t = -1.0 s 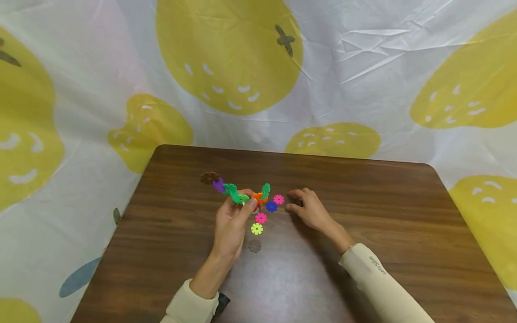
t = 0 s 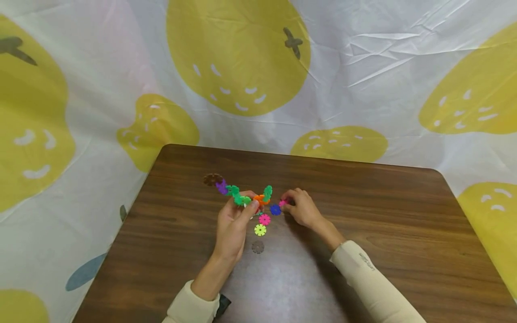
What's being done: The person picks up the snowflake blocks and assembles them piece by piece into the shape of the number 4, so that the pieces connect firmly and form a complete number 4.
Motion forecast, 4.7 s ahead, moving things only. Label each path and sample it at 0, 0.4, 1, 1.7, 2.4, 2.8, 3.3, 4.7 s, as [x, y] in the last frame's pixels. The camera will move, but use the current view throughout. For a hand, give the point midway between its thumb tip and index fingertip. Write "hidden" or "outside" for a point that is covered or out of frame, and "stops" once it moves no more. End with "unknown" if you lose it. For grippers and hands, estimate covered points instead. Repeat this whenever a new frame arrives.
multicolored snowflake block assembly: [244, 199] [246, 201] [249, 201] [251, 203] [255, 206] stops
pink snowflake block: [284, 204] [288, 212] [296, 220] [301, 204] [300, 191] [292, 197] [290, 199] [282, 192]
left hand: [260, 198] [262, 199] [264, 200] [268, 202] [272, 205] stops
right hand: [283, 201] [290, 206] [299, 214] [304, 201] [305, 189] [297, 196] [295, 197] [287, 194]

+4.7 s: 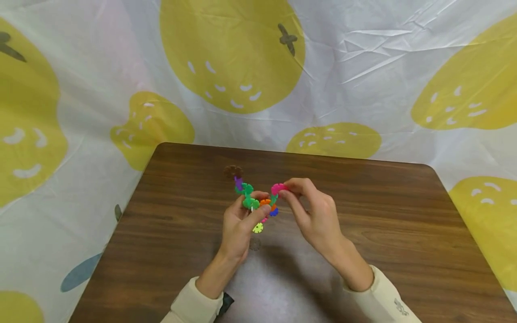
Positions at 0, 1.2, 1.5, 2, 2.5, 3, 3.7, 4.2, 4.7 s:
multicolored snowflake block assembly: [253, 202] [243, 203] [241, 203] [243, 204] [245, 205] [245, 206] [245, 207] [247, 209] [249, 209]
pink snowflake block: [279, 188] [268, 186] [266, 187] [269, 189] [271, 190] [271, 192] [272, 195] [274, 196] [276, 196]
blue snowflake block: [274, 212] [274, 212] [274, 212] [274, 212] [274, 212] [273, 209] [291, 204] [309, 195] [318, 189]
right hand: [284, 190] [306, 192] [301, 199] [285, 205] [278, 205] [274, 206] [292, 201] [307, 193] [316, 186]

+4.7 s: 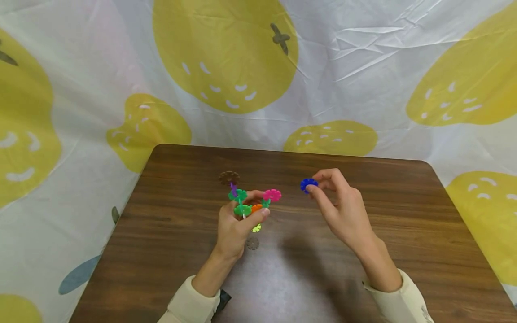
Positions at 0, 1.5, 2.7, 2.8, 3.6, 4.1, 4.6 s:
blue snowflake block: [309, 186] [284, 188] [280, 184] [279, 182] [270, 180] [272, 183] [273, 188]
right hand: [311, 184] [289, 184] [287, 184] [286, 183] [310, 183] [296, 207] [281, 215]

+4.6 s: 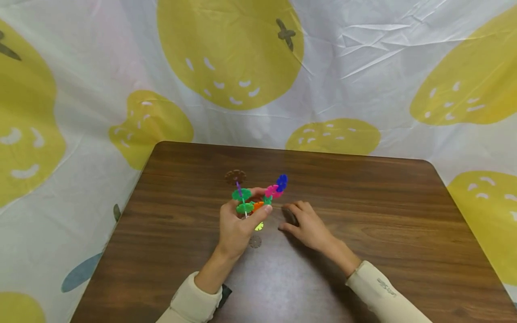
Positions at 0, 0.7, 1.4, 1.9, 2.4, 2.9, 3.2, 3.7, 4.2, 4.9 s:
pink snowflake block: hidden hidden [263, 212] [270, 213] [281, 210] [293, 202] [296, 198] [303, 189] [314, 181] [315, 174]
right hand: [283, 213] [267, 211] [261, 207] [270, 211] [281, 208] [293, 200] [297, 196] [304, 189] [316, 182] [316, 173]

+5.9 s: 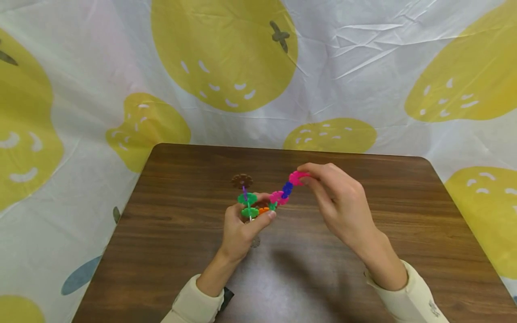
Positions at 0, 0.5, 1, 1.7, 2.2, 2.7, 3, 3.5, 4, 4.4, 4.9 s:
multicolored snowflake block assembly: [254, 211] [253, 211] [253, 210] [251, 211] [248, 208] [242, 205] stops
pink snowflake block: [278, 197] [277, 197] [276, 196] [274, 198] [271, 196] [264, 192] stops
blue snowflake block: [287, 190] [286, 190] [286, 189] [281, 191] [277, 190] [268, 186] stops
pink snowflake block: [299, 178] [295, 179] [292, 179] [285, 178] [281, 178] [273, 174] [273, 174] [274, 175] stops
left hand: [275, 204] [274, 203] [274, 202] [271, 199] [268, 199] [260, 195] stops
right hand: [300, 177] [297, 178] [295, 177] [288, 177] [283, 177] [305, 164] [316, 170] [303, 200] [286, 220] [271, 231] [258, 237]

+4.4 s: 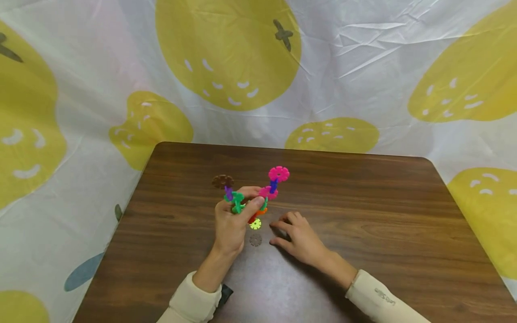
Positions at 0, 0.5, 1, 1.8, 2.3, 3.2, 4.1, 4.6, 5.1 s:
multicolored snowflake block assembly: [246, 205] [246, 205] [247, 204] [253, 202] [253, 199] [253, 199] [253, 200] [256, 203] [258, 205]
pink snowflake block: [268, 193] [268, 193] [270, 193] [276, 190] [276, 188] [277, 188] [276, 188] [278, 191] [281, 192]
brown snowflake block: [255, 240] [255, 240] [258, 241] [277, 219] [293, 204] [307, 192] [296, 192] [295, 195] [296, 197]
left hand: [264, 196] [264, 196] [267, 195] [272, 191] [272, 190] [272, 189] [273, 190] [275, 192] [280, 194]
right hand: [273, 229] [259, 236] [260, 237] [275, 218] [289, 204] [306, 191] [300, 186] [296, 189] [296, 190]

